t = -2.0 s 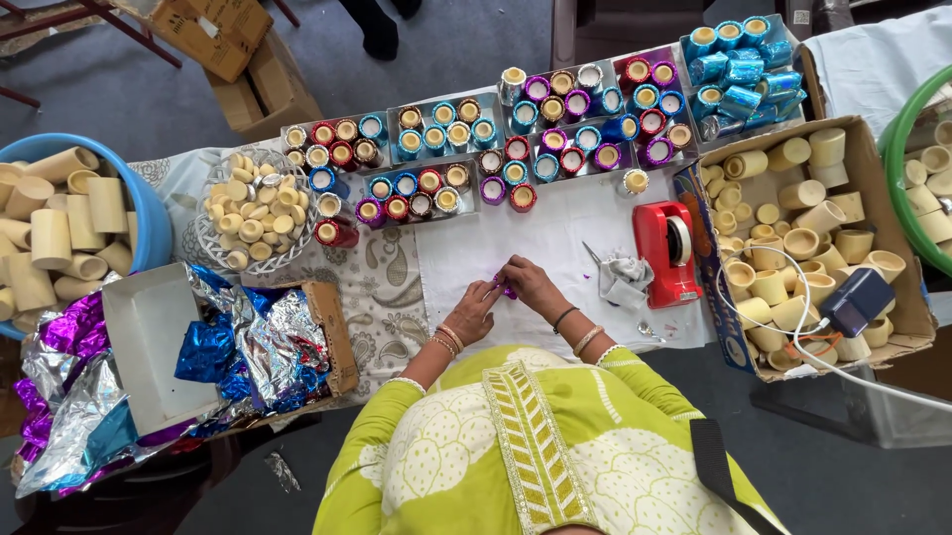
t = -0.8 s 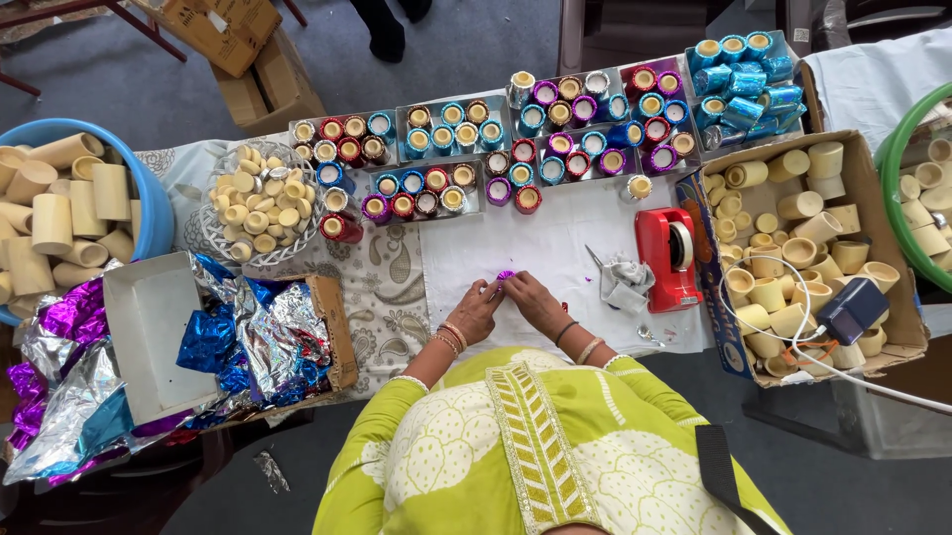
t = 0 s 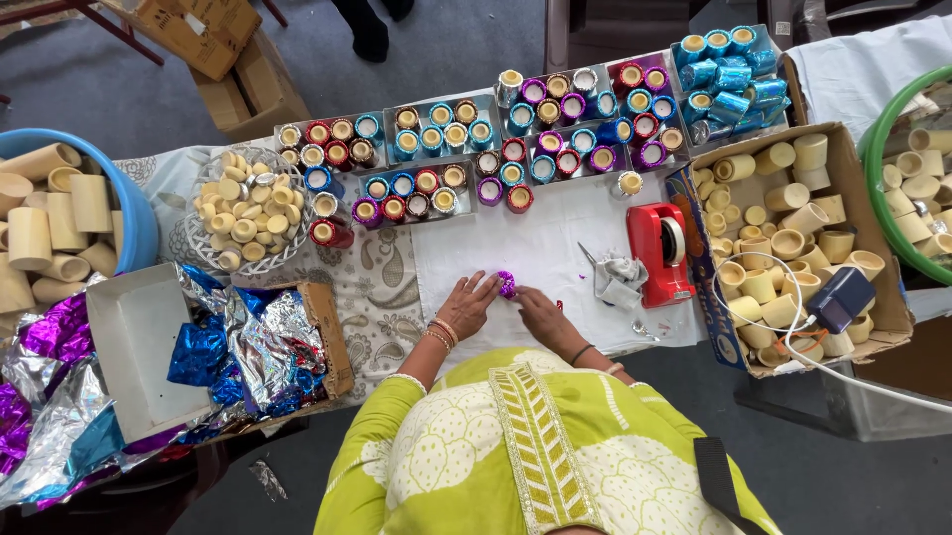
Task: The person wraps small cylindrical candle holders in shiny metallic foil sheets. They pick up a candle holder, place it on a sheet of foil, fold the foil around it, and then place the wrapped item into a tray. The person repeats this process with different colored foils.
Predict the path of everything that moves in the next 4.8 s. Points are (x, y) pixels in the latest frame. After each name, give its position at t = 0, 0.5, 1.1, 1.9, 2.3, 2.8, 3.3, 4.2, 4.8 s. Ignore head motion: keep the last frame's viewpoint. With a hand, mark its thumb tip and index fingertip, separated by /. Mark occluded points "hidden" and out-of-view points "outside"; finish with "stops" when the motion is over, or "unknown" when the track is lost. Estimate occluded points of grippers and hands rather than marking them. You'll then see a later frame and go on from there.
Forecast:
purple foil-wrapped candle holder: (504, 284) (508, 282) (506, 266) (496, 255) stops
left hand: (479, 308)/(500, 281) (483, 295)/(502, 280) (501, 275)/(504, 264) (479, 273)/(491, 251) (478, 275)/(493, 251) (476, 276)/(494, 250) (477, 277)/(492, 253) (475, 278)/(491, 248) (484, 268)/(484, 239)
right hand: (523, 312)/(513, 297) (605, 294)/(606, 285) (690, 291)/(696, 278) (687, 298)/(697, 294) (689, 305)/(691, 303) (565, 280)/(567, 278) (500, 242)/(501, 244) (498, 249)/(509, 236) (534, 239)/(527, 241)

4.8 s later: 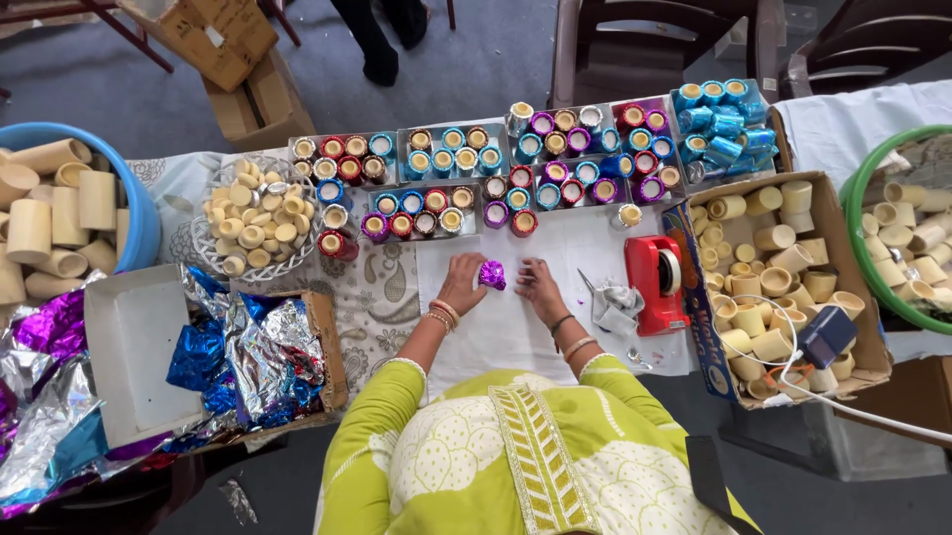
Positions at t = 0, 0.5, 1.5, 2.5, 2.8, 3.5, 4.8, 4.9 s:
purple foil-wrapped candle holder: (491, 275) (507, 268) (510, 277) (509, 278) (507, 278) (513, 280) (503, 278) (503, 276)
left hand: (483, 287)/(486, 258) (501, 278)/(497, 255) (509, 287)/(506, 268) (500, 287)/(503, 282) (506, 287)/(506, 282) (505, 278)/(510, 272) (483, 292)/(497, 278) (480, 291)/(496, 277)
right hand: (533, 261)/(525, 262) (535, 303)/(534, 294) (514, 284)/(520, 265) (514, 286)/(513, 283) (510, 286)/(511, 282) (516, 282)/(517, 272) (503, 295)/(506, 289) (503, 295)/(507, 288)

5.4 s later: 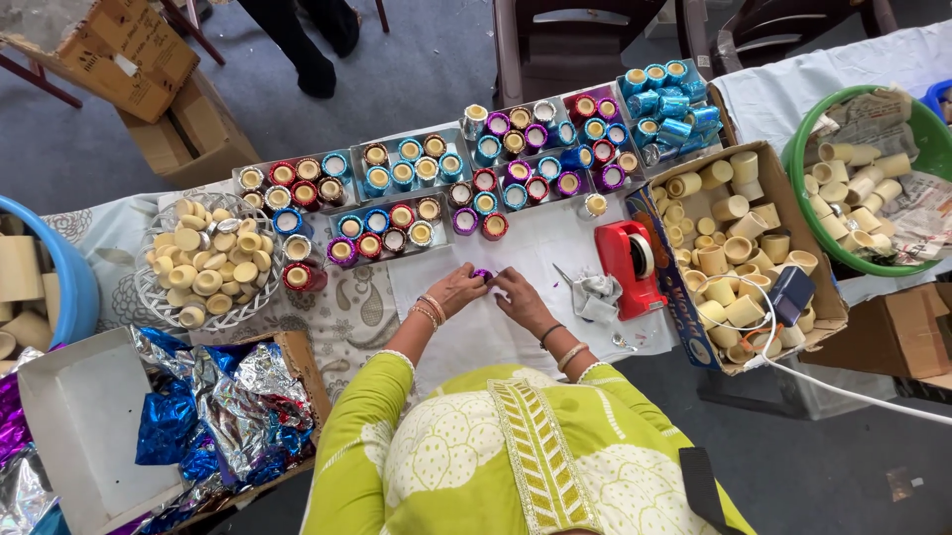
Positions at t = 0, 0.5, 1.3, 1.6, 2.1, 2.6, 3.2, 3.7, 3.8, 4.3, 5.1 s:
right hand: (494, 298)/(490, 285) (490, 279)/(491, 275) (489, 275)/(491, 271) (488, 271)/(490, 266) (490, 269)/(492, 263) (497, 287)/(494, 280) (496, 295)/(495, 281) (489, 292)/(489, 285) stops

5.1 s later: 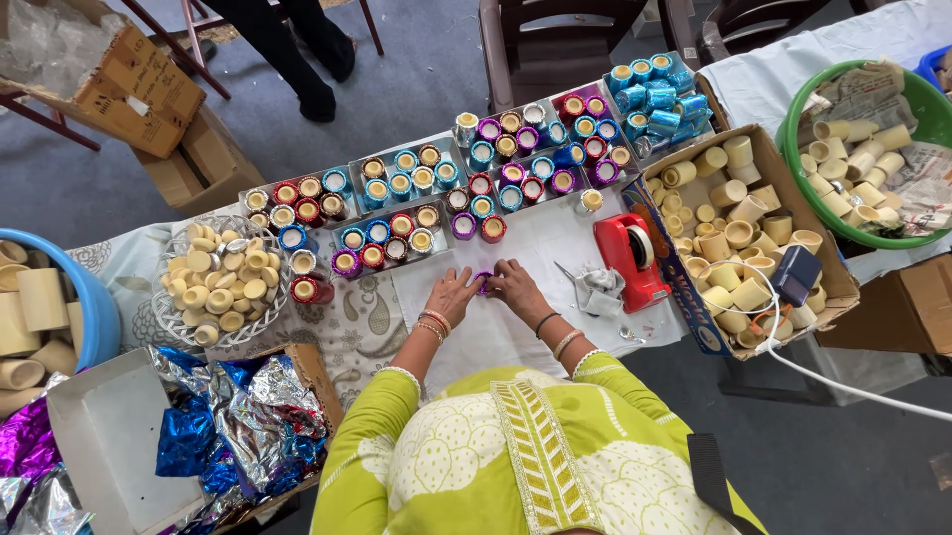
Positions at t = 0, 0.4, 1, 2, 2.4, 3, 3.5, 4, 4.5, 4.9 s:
left hand: (459, 297)/(481, 277) (466, 295)/(476, 279) (469, 289)/(480, 277) (482, 290)/(492, 283) stops
right hand: (487, 294)/(488, 284) (488, 293)/(488, 285) (516, 287)/(515, 273) (677, 284)/(680, 278) (662, 284)/(668, 281) (670, 293)/(670, 291) (664, 301)/(670, 303) (590, 321)/(590, 320) (491, 287)/(492, 284) (490, 286)/(493, 282)

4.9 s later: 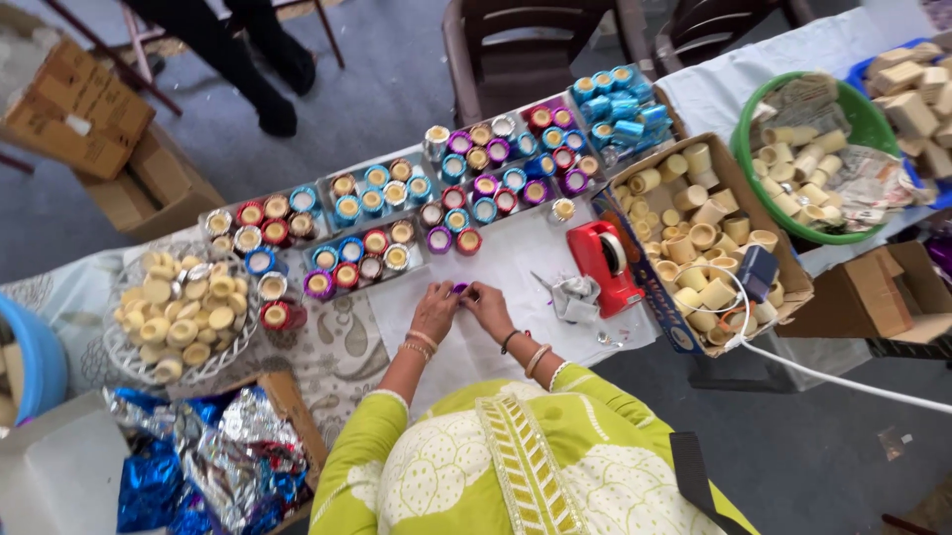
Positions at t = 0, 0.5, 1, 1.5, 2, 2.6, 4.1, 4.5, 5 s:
left hand: (452, 304)/(458, 297) (462, 303)/(464, 293) (464, 303)/(464, 299) (464, 306)/(467, 293) (468, 307)/(468, 299) (468, 309)/(469, 298) (461, 313)/(458, 305) (458, 319)/(460, 307) (438, 299)/(434, 290)

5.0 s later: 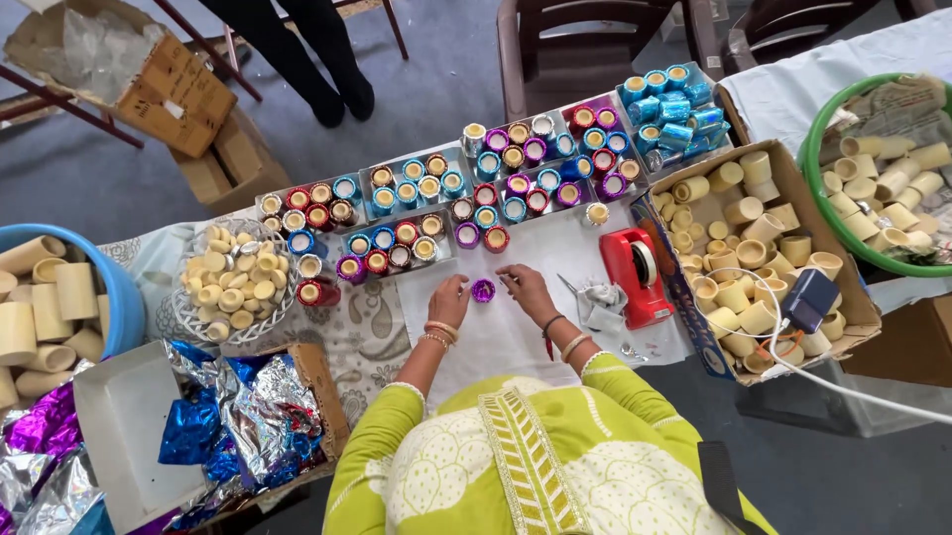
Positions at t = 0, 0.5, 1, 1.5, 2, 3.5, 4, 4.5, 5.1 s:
left hand: (469, 288)/(466, 279) (473, 292)/(471, 289) (466, 295)/(463, 283) (466, 309)/(470, 297) (460, 310)/(471, 290) (352, 338)/(352, 326) (252, 313)/(244, 304) (256, 249)/(259, 240) (261, 222)/(264, 216)
right hand: (503, 277)/(498, 271) (480, 291)/(481, 286) (496, 281)/(492, 272) (487, 307)/(480, 296) (498, 297)/(488, 287) (528, 335)/(521, 323) (525, 342)/(523, 321) (528, 344)/(530, 323) (537, 346)/(540, 326)

